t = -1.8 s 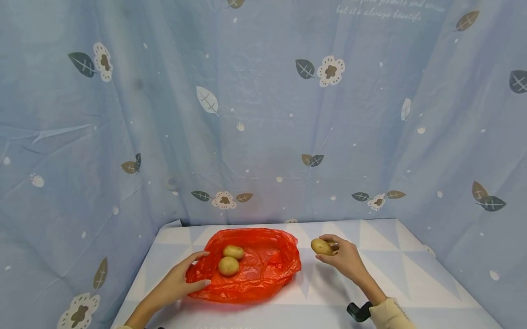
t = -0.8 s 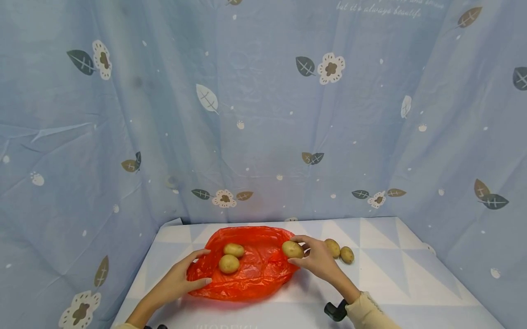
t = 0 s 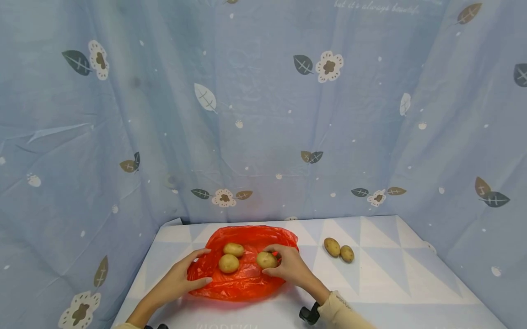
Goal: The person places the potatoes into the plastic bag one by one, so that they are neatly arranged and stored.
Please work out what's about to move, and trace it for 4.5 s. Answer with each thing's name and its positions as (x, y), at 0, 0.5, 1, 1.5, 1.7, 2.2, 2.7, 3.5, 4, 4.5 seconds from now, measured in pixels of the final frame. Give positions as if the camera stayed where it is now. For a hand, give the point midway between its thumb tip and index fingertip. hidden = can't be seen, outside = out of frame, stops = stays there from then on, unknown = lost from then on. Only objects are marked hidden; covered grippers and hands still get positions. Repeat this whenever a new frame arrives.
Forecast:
yellow potato: (267, 260) (246, 269) (234, 276) (229, 282) stops
right hand: (260, 263) (240, 272) (227, 281) (222, 283) (222, 282) (222, 280) (234, 271) (284, 250) (308, 246) (332, 245)

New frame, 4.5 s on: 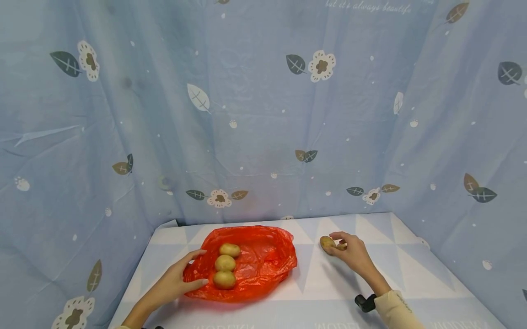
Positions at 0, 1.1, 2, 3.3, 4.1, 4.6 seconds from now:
yellow potato: (328, 244) (328, 244) (327, 244) (323, 237) (311, 234) (299, 235)
right hand: (328, 243) (333, 247) (325, 244) (321, 238) (307, 235) (296, 236)

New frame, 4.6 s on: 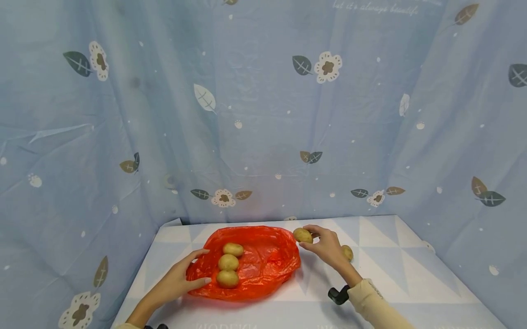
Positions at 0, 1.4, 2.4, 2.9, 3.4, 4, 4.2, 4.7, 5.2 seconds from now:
yellow potato: (303, 236) (270, 240) (257, 247) stops
right hand: (299, 237) (266, 242) (252, 248) (251, 251) (250, 244) (270, 237) (281, 237) (304, 238) (323, 244)

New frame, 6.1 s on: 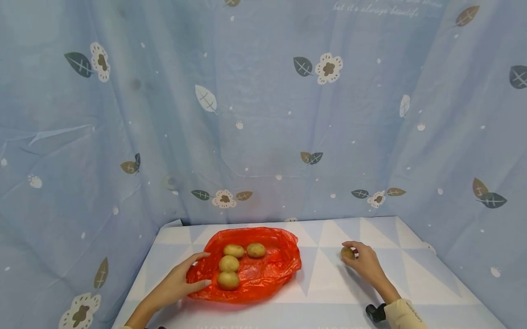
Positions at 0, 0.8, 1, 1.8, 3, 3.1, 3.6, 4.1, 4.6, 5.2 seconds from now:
small yellow potato: (348, 254) (347, 253) (347, 253) (346, 249) (331, 247) (330, 247) (325, 247) (318, 246) (311, 247) (304, 248)
right hand: (341, 252) (344, 253) (344, 253) (343, 251) (329, 249) (328, 249) (322, 248) (315, 247) (307, 249) (299, 249)

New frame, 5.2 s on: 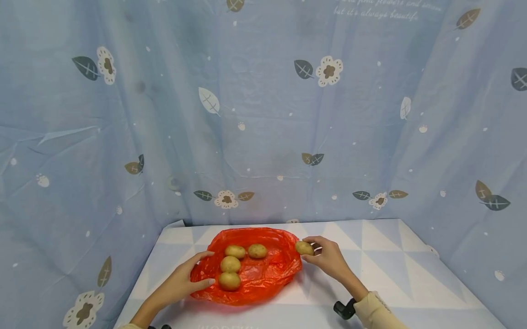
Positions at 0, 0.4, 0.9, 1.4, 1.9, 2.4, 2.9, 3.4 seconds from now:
small yellow potato: (305, 249) (297, 250) (285, 250) (273, 254) (262, 259) (257, 263) stops
right hand: (300, 250) (292, 251) (282, 253) (270, 255) (259, 261) (252, 265) stops

